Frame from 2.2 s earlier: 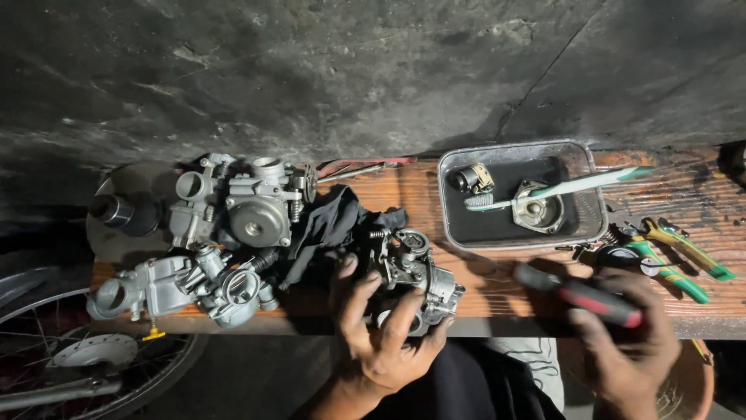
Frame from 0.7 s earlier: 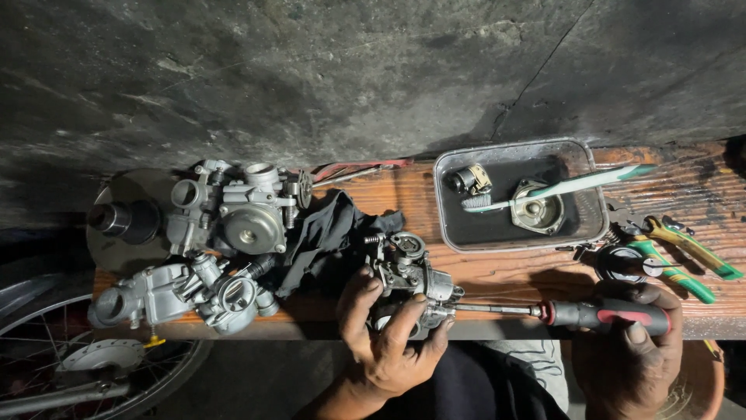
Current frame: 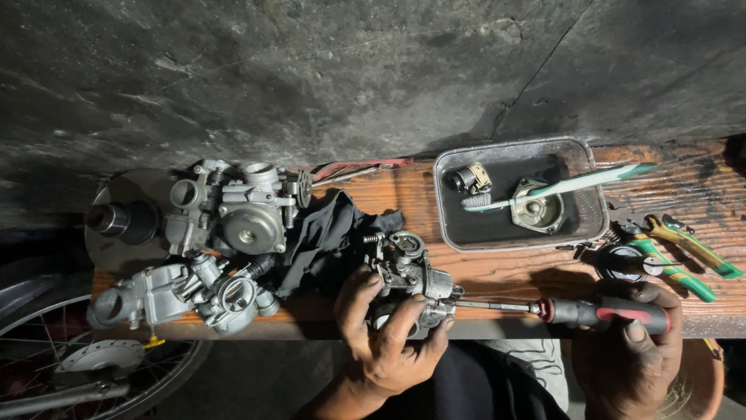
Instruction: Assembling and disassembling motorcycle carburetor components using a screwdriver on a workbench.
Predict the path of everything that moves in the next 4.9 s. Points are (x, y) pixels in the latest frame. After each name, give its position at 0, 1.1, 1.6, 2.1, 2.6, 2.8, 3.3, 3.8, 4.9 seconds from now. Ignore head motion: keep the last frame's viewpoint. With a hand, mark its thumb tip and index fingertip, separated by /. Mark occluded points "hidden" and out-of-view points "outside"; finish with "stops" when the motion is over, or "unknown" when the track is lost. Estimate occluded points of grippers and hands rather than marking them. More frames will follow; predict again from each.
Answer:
left hand: (446, 323)/(419, 299) (442, 319)/(410, 297) (439, 317)/(400, 296) stops
right hand: (630, 325)/(641, 297) (630, 324)/(632, 295) (624, 330)/(627, 296) (624, 328)/(623, 294) (619, 329)/(623, 293) (619, 340)/(629, 297) (645, 329)/(625, 299) (624, 329)/(625, 286) (633, 334)/(643, 292)

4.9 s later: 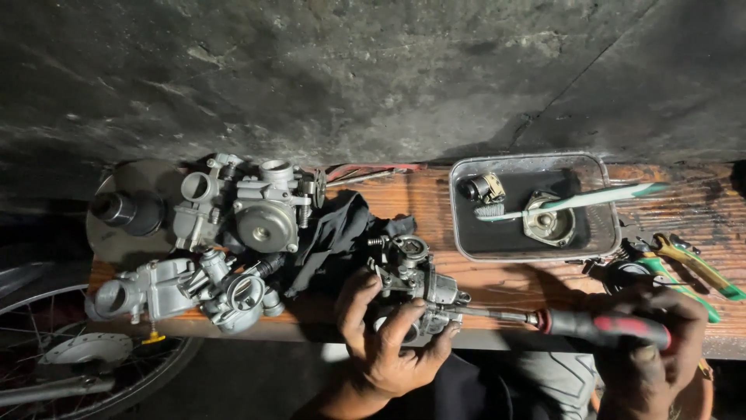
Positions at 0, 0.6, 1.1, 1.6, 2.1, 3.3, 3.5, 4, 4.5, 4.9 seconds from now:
right hand: (644, 348)/(652, 306) (635, 359)/(654, 309) (649, 353)/(655, 308) (643, 347)/(646, 304) (642, 354)/(649, 304) (621, 355)/(649, 297) (647, 339)/(629, 310) (655, 337)/(635, 309) (649, 339)/(629, 310) (640, 345)/(635, 298)

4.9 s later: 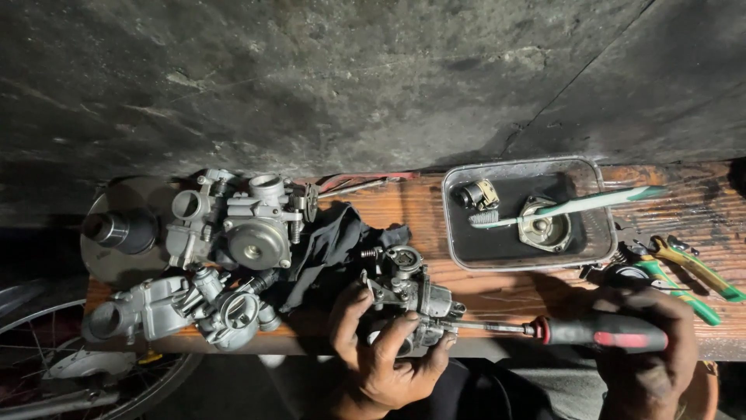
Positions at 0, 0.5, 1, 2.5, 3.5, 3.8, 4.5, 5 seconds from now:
red and black screwdriver: (569, 331) (569, 328) (567, 325) (573, 328) (553, 302) (517, 290) hidden hidden
left hand: (446, 344)/(411, 318) (446, 342)/(412, 318) (448, 335)/(410, 314) (451, 336)/(417, 314) (448, 338)/(415, 315) (454, 342)/(428, 320) (457, 341)/(429, 324) (462, 345)/(431, 323)
right hand: (639, 352)/(634, 303) (632, 368)/(644, 299) (641, 358)/(637, 299) (604, 362)/(647, 312) (578, 333)/(605, 311) (529, 321)/(544, 302) (460, 332)/(466, 307) (475, 324)/(480, 312)

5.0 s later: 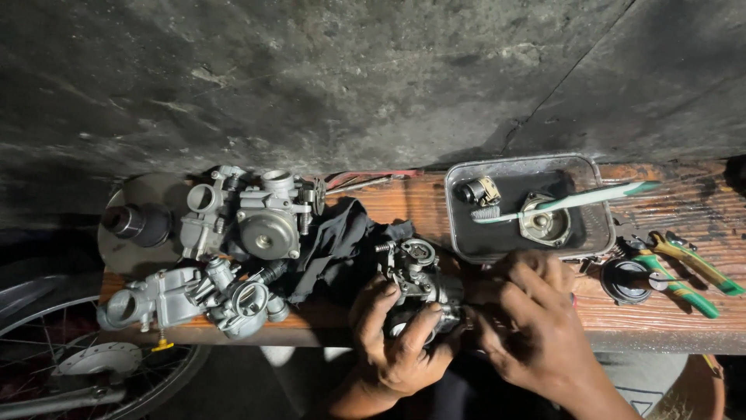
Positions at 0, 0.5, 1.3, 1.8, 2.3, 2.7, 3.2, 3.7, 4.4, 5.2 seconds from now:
metal float bowl cover: (450, 296) (452, 299) (440, 301) (446, 307) (478, 306) (517, 315) (562, 213) (529, 185) (529, 192) (529, 192)
left hand: (465, 331)/(434, 310) (457, 323)/(434, 307) (451, 329)/(411, 307) (456, 336)/(407, 309) (441, 360)/(400, 306) (437, 334)/(402, 303) (434, 330)/(402, 303) (443, 328)/(402, 301) (439, 322)/(397, 292) (453, 346)/(398, 296)
right hand: (477, 312)/(482, 301) (581, 279)/(601, 290) (465, 346)/(483, 296) (458, 340)/(462, 289) (474, 337)/(497, 289) (545, 354)/(542, 279) (568, 230)/(593, 205) (546, 200)/(572, 151) (506, 336)/(520, 310) (454, 340)/(469, 293)

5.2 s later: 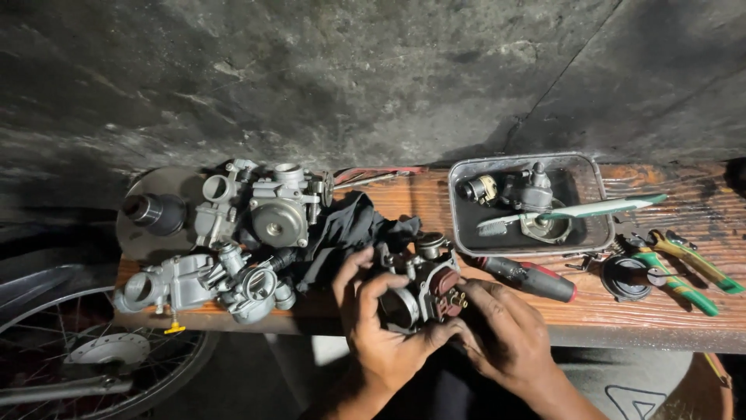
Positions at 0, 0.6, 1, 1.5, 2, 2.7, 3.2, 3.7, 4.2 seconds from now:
carburetor body with brown float: (420, 286) (432, 279) (438, 276) (434, 277) (432, 276) (433, 279) (432, 274) stops
black rag: (343, 234) (343, 234) (343, 234) (350, 237) (344, 254) (354, 275) stops
thin metal rod tool: (365, 180) (365, 180) (365, 180) (365, 180) (365, 180) (365, 180) (365, 180) (383, 179) (390, 188)
left hand: (453, 328)/(402, 282) (455, 328)/(389, 270) (468, 321)/(407, 262) (370, 290)/(357, 251) (395, 309)/(358, 279) (364, 179)/(362, 186) (348, 194)/(356, 200) (346, 175)/(364, 202) (347, 171)/(364, 199)
right hand: (456, 332)/(470, 286) (469, 313)/(473, 280) (479, 318)/(482, 284) (458, 320)/(474, 285) (459, 316)/(474, 283) (462, 321)/(474, 288) (458, 312)/(468, 285) stops

